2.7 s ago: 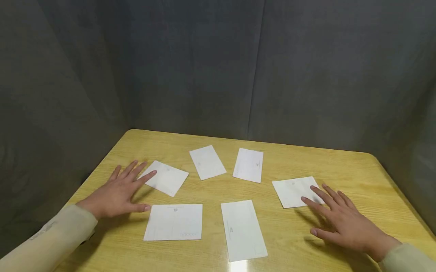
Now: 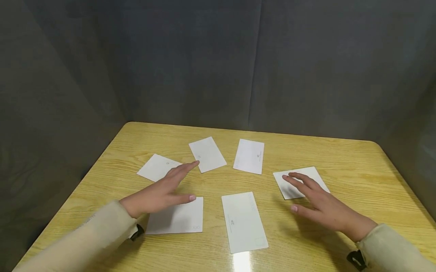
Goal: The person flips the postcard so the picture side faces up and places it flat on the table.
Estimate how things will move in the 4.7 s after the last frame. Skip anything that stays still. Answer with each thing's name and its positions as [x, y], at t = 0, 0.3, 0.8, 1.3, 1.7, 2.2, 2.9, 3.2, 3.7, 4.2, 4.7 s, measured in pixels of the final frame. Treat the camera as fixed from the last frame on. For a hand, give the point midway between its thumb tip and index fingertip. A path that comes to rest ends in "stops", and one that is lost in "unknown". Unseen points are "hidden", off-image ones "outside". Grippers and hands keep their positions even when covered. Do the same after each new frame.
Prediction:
left hand: [199, 176] [205, 177] [213, 184] [222, 196] [226, 206] [228, 214] [225, 218] [226, 218] [225, 215] [224, 212] [224, 211]
right hand: [284, 188] [280, 189] [274, 190] [270, 190] [267, 188] [263, 190] [261, 195] [260, 196] [259, 198] stops

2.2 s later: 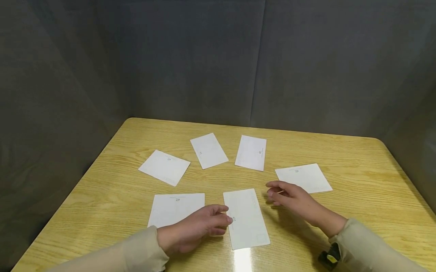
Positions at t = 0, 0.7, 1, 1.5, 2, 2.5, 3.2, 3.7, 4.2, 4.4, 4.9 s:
red postcard with white back: [246, 218] [246, 218] [246, 218] [246, 218] [247, 216] [248, 215] [246, 217] [245, 204] [242, 200] [242, 201] [243, 207]
left hand: [230, 211] [227, 215] [227, 214] [226, 212] [225, 209] [226, 207] [227, 208] [227, 201] [220, 192] [221, 192] [224, 200]
right hand: [265, 187] [263, 192] [262, 193] [260, 195] [260, 196] [259, 196] [260, 202] [263, 194] [258, 194] stops

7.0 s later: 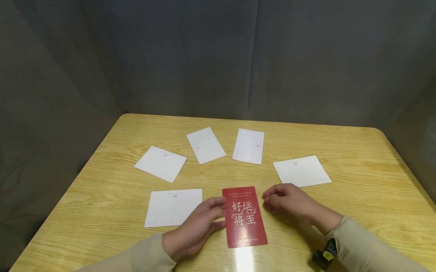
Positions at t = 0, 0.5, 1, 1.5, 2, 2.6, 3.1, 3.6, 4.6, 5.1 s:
blue postcard with white back: [302, 172] [302, 172] [302, 172] [302, 172] [302, 172] [302, 172] [300, 171] [300, 171] [298, 164] [298, 159]
left hand: [228, 201] [235, 197] [254, 191] [263, 183] [270, 175] [276, 175] [279, 171] [274, 169] [269, 164] [265, 158]
right hand: [264, 196] [275, 188] [294, 179] [312, 168] [322, 163] [322, 163] [319, 165] [319, 166] [317, 160] [319, 157]

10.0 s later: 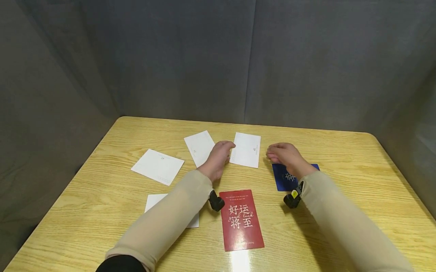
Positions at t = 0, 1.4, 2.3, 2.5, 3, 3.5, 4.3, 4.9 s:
dark green postcard with white back: [245, 150] [246, 150] [247, 150] [247, 149] [248, 141] [251, 149] [249, 154] [249, 153]
left hand: [234, 143] [234, 144] [233, 147] [233, 147] [232, 137] [239, 147] [242, 148] [243, 149]
right hand: [267, 147] [260, 146] [260, 148] [260, 146] [263, 138] [264, 143] [262, 149] [263, 147]

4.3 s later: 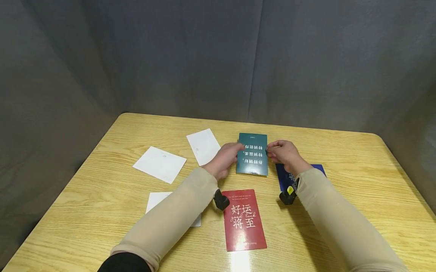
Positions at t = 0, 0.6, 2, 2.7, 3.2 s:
left hand: [245, 147] [246, 148] [238, 145] [221, 137] [210, 135]
right hand: [265, 148] [266, 147] [264, 147] [252, 144] [243, 144]

